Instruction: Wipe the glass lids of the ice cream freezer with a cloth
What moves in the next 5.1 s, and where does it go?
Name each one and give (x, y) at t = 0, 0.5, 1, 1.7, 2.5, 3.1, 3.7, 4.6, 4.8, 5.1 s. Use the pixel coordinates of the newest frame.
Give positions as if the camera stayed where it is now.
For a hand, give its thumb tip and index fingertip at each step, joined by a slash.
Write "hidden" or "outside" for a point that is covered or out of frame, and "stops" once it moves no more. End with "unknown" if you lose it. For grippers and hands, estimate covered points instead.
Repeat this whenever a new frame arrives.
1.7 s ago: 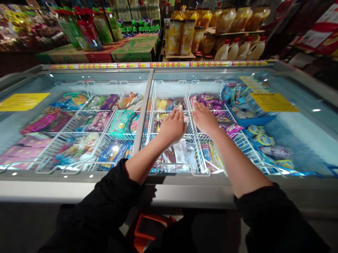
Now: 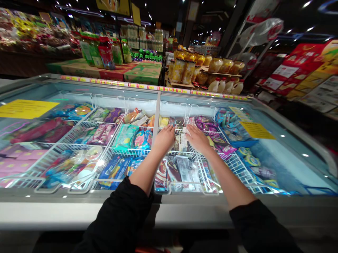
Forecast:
small white cloth: (186, 131) (185, 126) (176, 137) (187, 131) (178, 122) (178, 121) (176, 119) (184, 121) (177, 118) (183, 119)
right hand: (186, 133)/(184, 125) (188, 130)/(184, 122) (179, 139)/(173, 129) (187, 136)/(183, 128) (177, 128)/(174, 121) (178, 126)/(175, 120) (176, 122)/(174, 117) (183, 123)/(182, 118) (177, 119)/(177, 114) (182, 121)/(182, 115)

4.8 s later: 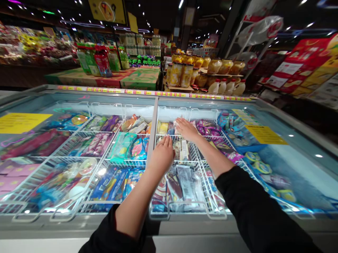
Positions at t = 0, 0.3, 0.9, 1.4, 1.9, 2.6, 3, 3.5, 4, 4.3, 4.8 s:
small white cloth: (176, 124) (183, 125) (181, 128) (186, 124) (183, 121) (182, 118) (174, 114) (173, 121) (177, 123) (183, 116) (178, 115)
left hand: (172, 149)/(171, 139) (173, 149)/(171, 138) (173, 149)/(171, 138) (174, 149)/(172, 139) (174, 149)/(172, 138) (175, 152)/(175, 141) (172, 150)/(171, 139) (171, 149)/(170, 138) (164, 143)/(163, 133) (164, 144)/(164, 135) (166, 145)/(166, 136)
right hand: (177, 125)/(176, 119) (181, 127)/(181, 121) (180, 128)/(181, 122) (183, 126)/(183, 120) (181, 121)/(181, 116) (180, 120)/(180, 115) (172, 115)/(172, 111) (173, 122)/(171, 116) (176, 126)/(174, 120) (179, 116)/(180, 113) (178, 117)/(177, 112)

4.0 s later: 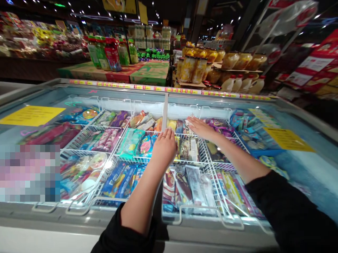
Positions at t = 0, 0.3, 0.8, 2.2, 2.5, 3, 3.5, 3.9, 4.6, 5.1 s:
small white cloth: (188, 122) (194, 115) (188, 113) (181, 115) (175, 110) (180, 115) (176, 112) (183, 115) (175, 111) (182, 113)
left hand: (175, 143)/(174, 132) (175, 144)/(175, 134) (177, 145)/(177, 135) (177, 146)/(177, 136) (176, 145)/(177, 136) (173, 129)/(174, 121) (176, 130)/(174, 121) stops
right hand: (187, 125)/(185, 118) (190, 115)/(191, 111) (189, 115)/(187, 110) (181, 117)/(179, 112) (175, 111)/(174, 107) (178, 117)/(176, 112) (177, 114)/(175, 110) (182, 116)/(180, 111) (174, 113)/(173, 109) (180, 114)/(180, 110)

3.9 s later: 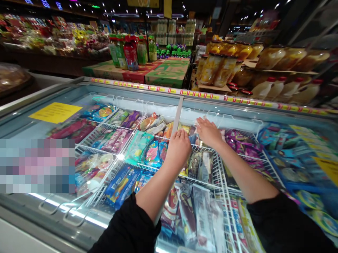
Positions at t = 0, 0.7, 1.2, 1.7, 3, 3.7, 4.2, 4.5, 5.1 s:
small white cloth: (198, 124) (188, 119) (196, 122) (201, 117) (200, 117) (189, 112) (191, 110) (189, 103) (194, 105)
right hand: (196, 126)/(194, 119) (188, 121)/(186, 115) (194, 122)/(195, 117) (198, 116)/(201, 112) (196, 116)/(200, 113) (187, 114)/(186, 110) (190, 114)/(187, 109) (189, 105)/(188, 101) (193, 107)/(193, 102)

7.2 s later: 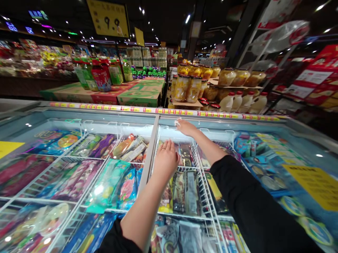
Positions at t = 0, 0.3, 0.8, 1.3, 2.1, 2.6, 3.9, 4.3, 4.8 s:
small white cloth: (177, 123) (181, 121) (186, 123) (183, 121) (187, 131) (190, 133) (182, 164) (194, 199) (204, 213)
left hand: (175, 153)/(173, 143) (174, 153)/(174, 143) (174, 152)/(173, 142) (174, 152)/(173, 143) (175, 152)/(174, 143) (174, 152)/(172, 142) (170, 192)/(173, 175) stops
right hand: (176, 126)/(175, 121) (178, 122)/(178, 118) (184, 125)/(183, 121) (179, 122)/(180, 119) (188, 134)/(186, 127) (186, 139)/(185, 131) (182, 176)/(180, 158) (196, 211)/(189, 182) (201, 229)/(193, 195)

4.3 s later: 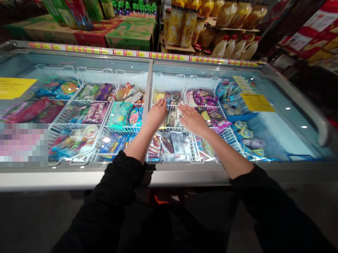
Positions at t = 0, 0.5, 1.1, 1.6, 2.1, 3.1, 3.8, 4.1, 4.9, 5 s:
small white cloth: (180, 112) (184, 116) (176, 125) (184, 132) (185, 139) (164, 175) (202, 169) (188, 149) (199, 137) (199, 130)
left hand: (165, 108)/(166, 100) (165, 109)/(167, 100) (164, 108)/(167, 100) (161, 135)/(163, 126) (160, 150)/(163, 139) (159, 150)/(164, 139) (160, 151)/(164, 140) (162, 150)/(164, 139) (172, 139)/(174, 127) (172, 139)/(173, 127)
right hand: (180, 116)/(177, 104) (182, 122)/(179, 109) (176, 133)/(174, 119) (181, 142)/(180, 128) (185, 148)/(177, 134) (168, 185)/(155, 176) (203, 177)/(193, 161) (190, 162)/(181, 148) (196, 150)/(189, 135) (195, 141)/(192, 127)

